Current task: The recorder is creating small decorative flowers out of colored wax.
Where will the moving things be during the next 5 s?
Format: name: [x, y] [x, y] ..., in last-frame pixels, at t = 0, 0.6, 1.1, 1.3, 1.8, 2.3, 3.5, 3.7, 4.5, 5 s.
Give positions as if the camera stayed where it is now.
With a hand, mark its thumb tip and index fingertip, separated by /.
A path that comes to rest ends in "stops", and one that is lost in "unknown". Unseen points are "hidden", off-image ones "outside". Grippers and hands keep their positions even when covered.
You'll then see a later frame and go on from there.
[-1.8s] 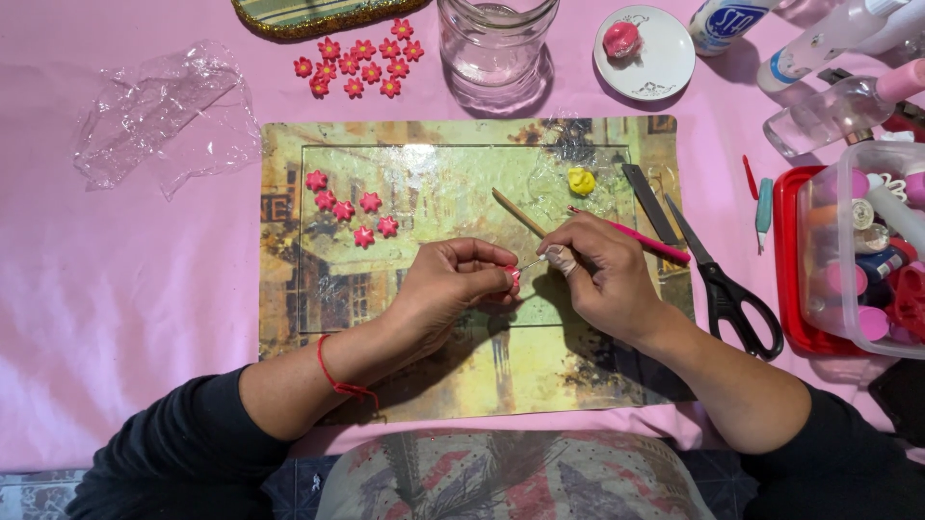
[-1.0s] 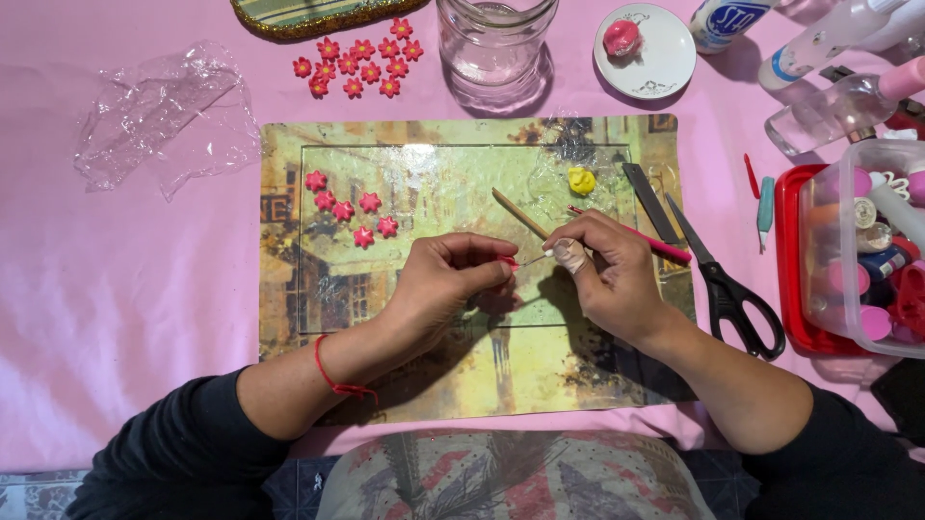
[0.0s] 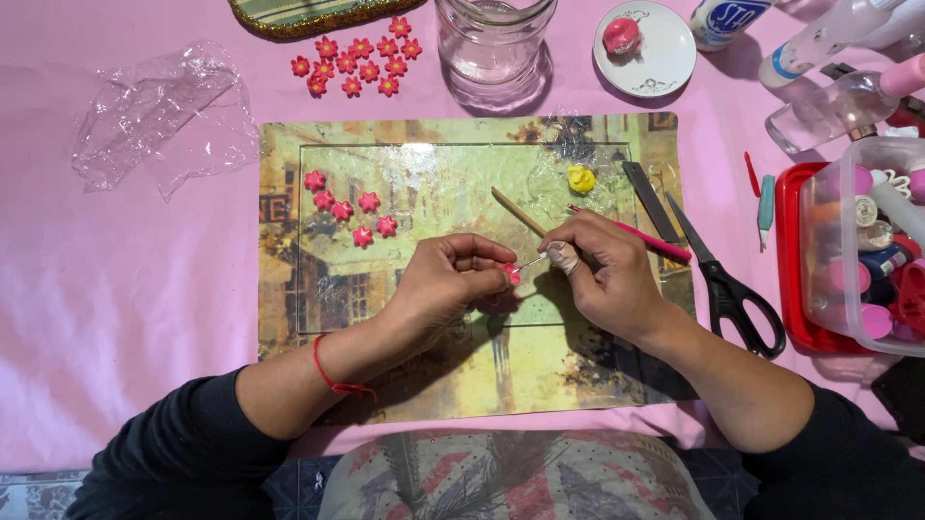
small pink wax flower: [512, 273] [512, 277] [500, 254] [497, 252] [496, 263] stops
small white-handled needle tool: [541, 257] [538, 258] [554, 239] [528, 278] [532, 269] stops
left hand: [517, 284]/[517, 264] [513, 281]/[515, 261] [482, 230]/[499, 234] [503, 237]/[494, 227] [496, 235]/[496, 222] [566, 169]/[564, 169] [558, 128]/[560, 135] [551, 210]/[553, 223] [547, 271]/[542, 261] [548, 300]/[539, 288]
right hand: [549, 239]/[539, 249] [546, 241]/[539, 253] [570, 222]/[561, 230] [533, 269]/[533, 263] [561, 240]/[556, 236] [592, 184]/[592, 175] [584, 185]/[586, 178] [591, 181]/[589, 173] [552, 256]/[550, 255] [557, 282]/[552, 283]

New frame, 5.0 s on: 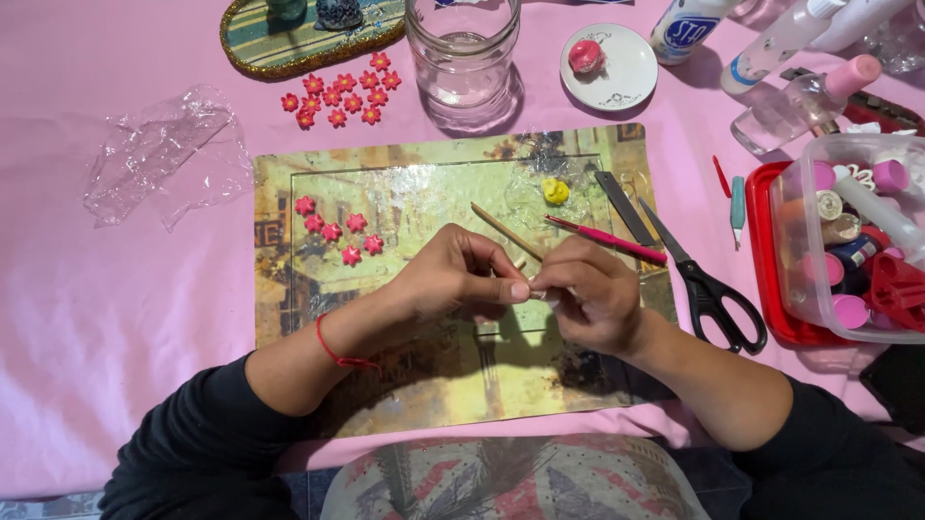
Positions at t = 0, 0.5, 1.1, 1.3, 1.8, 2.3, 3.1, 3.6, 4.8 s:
left hand: [529, 302]/[522, 292] [532, 287]/[525, 289] [507, 215]/[514, 211] [513, 227]/[505, 217] [504, 213]/[503, 208] [501, 218]/[503, 219] [476, 270]/[485, 263] [472, 272]/[482, 260] [479, 279]/[487, 267]
right hand: [537, 285]/[534, 286] [546, 288]/[540, 283] [572, 180]/[575, 178] [570, 182]/[560, 178] [562, 198]/[551, 189] [592, 170]/[580, 169] [554, 214]/[545, 217] stops

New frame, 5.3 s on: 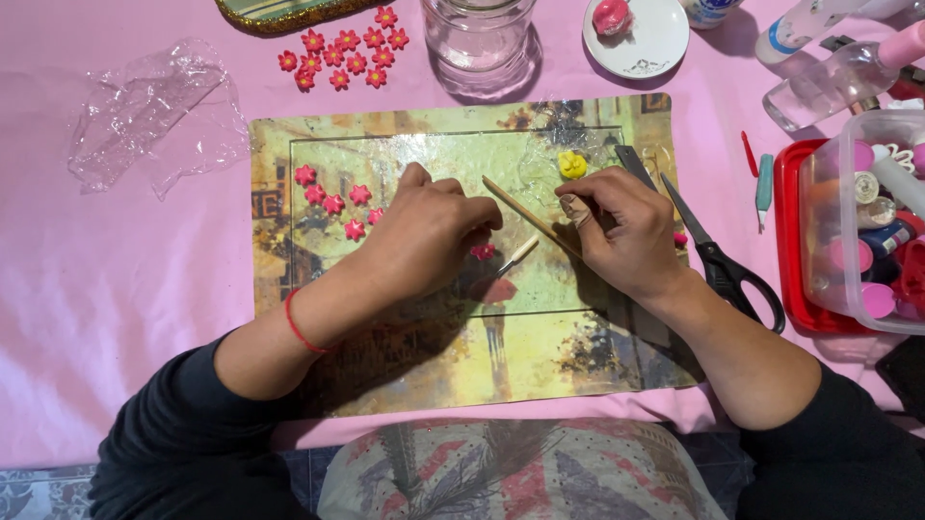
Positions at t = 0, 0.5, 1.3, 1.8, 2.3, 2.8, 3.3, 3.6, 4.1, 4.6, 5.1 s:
small pink wax flower: [483, 250] [483, 250] [483, 250] [483, 250] [483, 250] [477, 260] [498, 256] [534, 250] [496, 268] [481, 261] [483, 265]
small white-handled needle tool: [516, 256] [516, 256] [516, 256] [516, 256] [507, 266] [541, 235] [577, 239] [568, 228] [531, 218] [513, 277] [504, 269]
left hand: [485, 240]/[490, 231] [481, 281]/[480, 251] [482, 279]/[484, 255] [480, 282]/[487, 256] [461, 248]/[467, 238] [485, 261]/[473, 248] [492, 255]/[489, 242] [526, 249]/[512, 215] [474, 185]/[549, 199] [444, 190]/[547, 200] [451, 195]/[550, 205]
right hand: [565, 192]/[556, 189] [565, 191]/[555, 193] [568, 191]/[555, 190] [562, 194]/[553, 193] [526, 251]/[518, 257] [544, 230]/[544, 220] [550, 227]/[542, 219] [536, 235]/[531, 206] [498, 257]/[503, 221] [509, 286]/[509, 270] [497, 279]/[500, 267]

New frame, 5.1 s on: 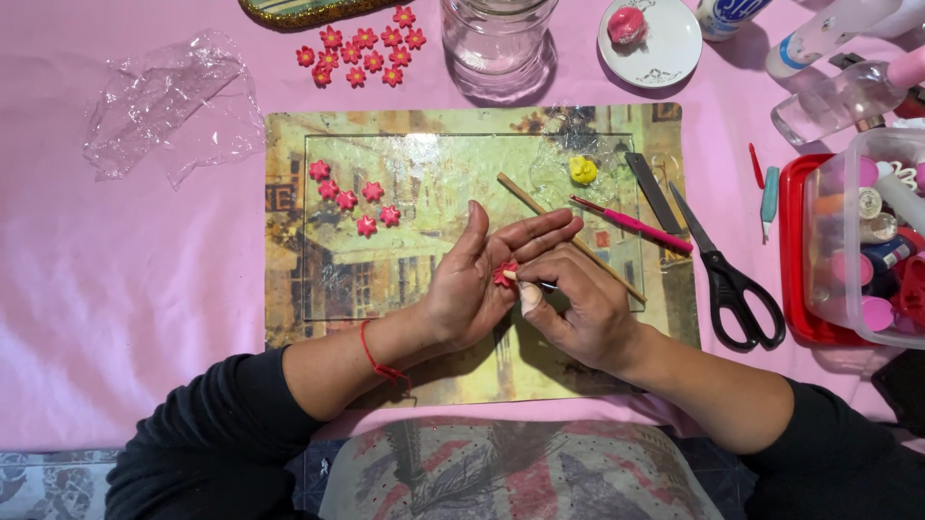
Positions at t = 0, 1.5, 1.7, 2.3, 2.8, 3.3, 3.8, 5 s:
small white-handled needle tool: [532, 282] [536, 290] [558, 265] [548, 289] [543, 290] [544, 290] [548, 285] [556, 277]
left hand: [469, 201]/[566, 214] [473, 200]/[567, 217] [464, 198]/[565, 217] [465, 201]/[564, 220] [466, 204]/[561, 220] [488, 211]/[561, 223] [519, 230]/[559, 224] [516, 297]/[565, 224]
right hand: [515, 288]/[517, 275] [511, 289]/[508, 279] [559, 267]/[556, 258] [526, 293]/[530, 281] [520, 292]/[517, 279] [521, 292]/[518, 282] [528, 284]/[526, 277] [546, 276]/[539, 269]

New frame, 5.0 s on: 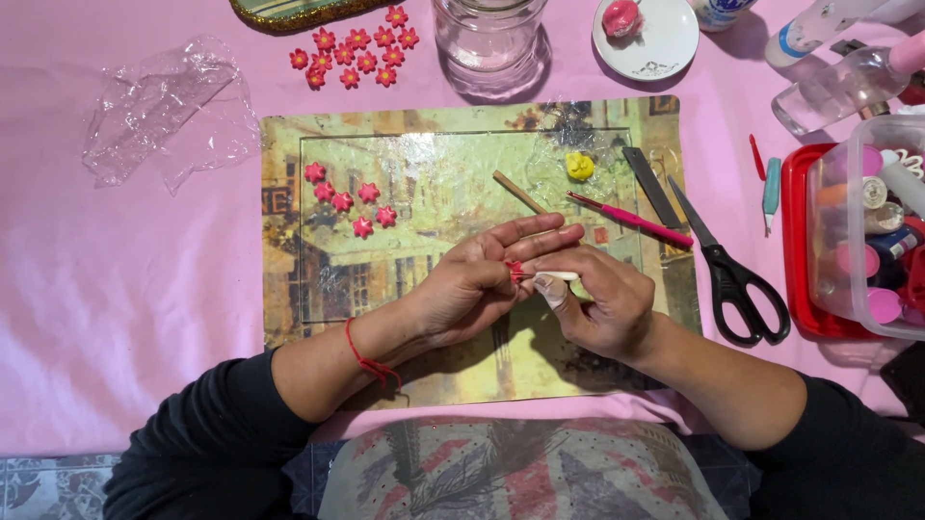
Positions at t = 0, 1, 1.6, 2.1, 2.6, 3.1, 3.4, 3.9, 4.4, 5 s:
left hand: [512, 295]/[561, 220] [510, 292]/[558, 219] [512, 292]/[558, 218] [510, 295]/[559, 219] [511, 295]/[559, 220] [511, 292]/[559, 220] [510, 292]/[558, 220] [510, 294]/[559, 220] [512, 294]/[557, 220] [491, 239]/[497, 182]
right hand: [541, 274]/[534, 266] [534, 276]/[530, 266] [535, 276]/[525, 266] [535, 279]/[525, 269] [534, 279]/[527, 269] [533, 279]/[525, 269] [532, 275]/[525, 265] [534, 279]/[529, 266] [545, 282]/[539, 267] [537, 262]/[566, 262]

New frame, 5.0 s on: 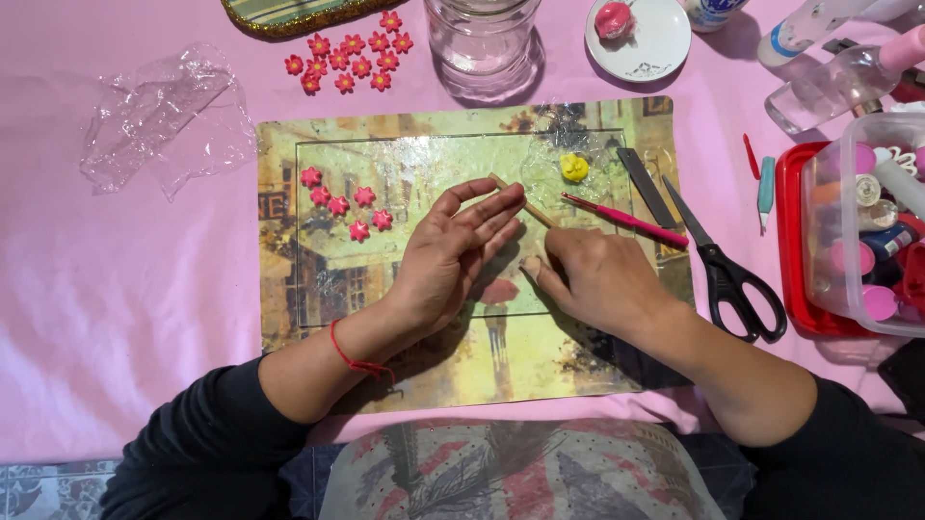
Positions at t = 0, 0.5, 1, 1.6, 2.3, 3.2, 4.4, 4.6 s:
small pink wax flower: [510, 270] [508, 269] [529, 246] [516, 246] [518, 256] stops
flat gray cutter blade: [646, 188] [646, 188] [646, 188] [641, 184] [580, 204] [588, 239] [586, 212] [585, 213]
left hand: [488, 241]/[492, 184] [459, 197]/[542, 203] [540, 259]/[530, 234] [512, 238]/[518, 236] [522, 251]/[520, 245] stops
right hand: [533, 262]/[561, 263] [514, 268]/[515, 245] [540, 240]/[539, 241] [645, 205]/[656, 186] [554, 229]/[570, 210] [569, 232]/[590, 237] [587, 213]/[593, 209] [586, 212]/[592, 208]

